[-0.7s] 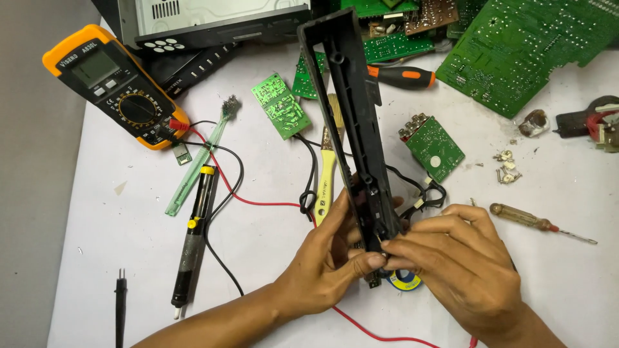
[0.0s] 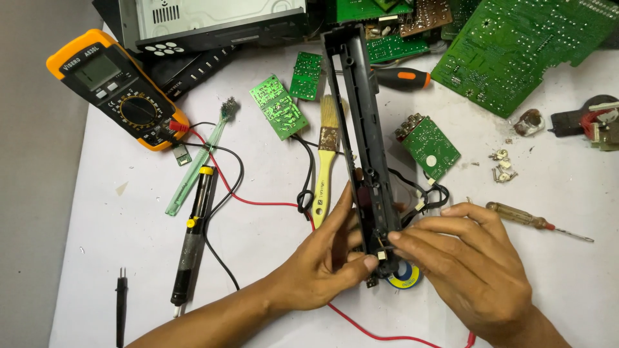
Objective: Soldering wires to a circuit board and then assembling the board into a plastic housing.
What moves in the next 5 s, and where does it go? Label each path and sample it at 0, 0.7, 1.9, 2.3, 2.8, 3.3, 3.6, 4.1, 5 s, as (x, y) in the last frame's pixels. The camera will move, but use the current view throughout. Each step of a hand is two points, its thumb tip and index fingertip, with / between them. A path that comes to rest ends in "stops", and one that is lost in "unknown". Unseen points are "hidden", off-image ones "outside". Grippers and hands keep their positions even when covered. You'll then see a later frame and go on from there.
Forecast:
long black plastic housing panel: (362, 150) (414, 160) (398, 140) (399, 133) (436, 145) (475, 179) (480, 185) (471, 155) (391, 110)
left hand: (373, 262)/(356, 177) (349, 258)/(383, 190) (364, 256)/(362, 172) (372, 257)/(360, 172) (374, 272)/(354, 212) (362, 277)/(347, 246) (373, 281)/(349, 250) (363, 252)/(359, 180) (351, 243)/(343, 177)
right hand: (406, 247)/(397, 238) (411, 280)/(405, 264) (398, 262)/(401, 237) (392, 266)/(390, 252) (394, 250)/(399, 235) (403, 247)/(405, 231) (407, 248)/(406, 236) (386, 256)/(419, 223) (390, 257)/(434, 199)

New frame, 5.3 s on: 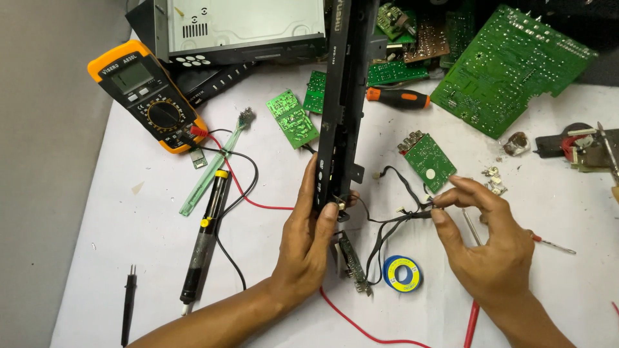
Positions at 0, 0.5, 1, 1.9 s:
long black plastic housing panel: (343, 106) (347, 106) (355, 134) (372, 160)
left hand: (331, 207)/(313, 158) (330, 207)/(318, 159) (325, 201)/(329, 162) (337, 212)/(338, 176)
right hand: (439, 211)/(461, 182) (410, 222)/(413, 205) (413, 223)/(416, 205) (493, 232)/(498, 212)

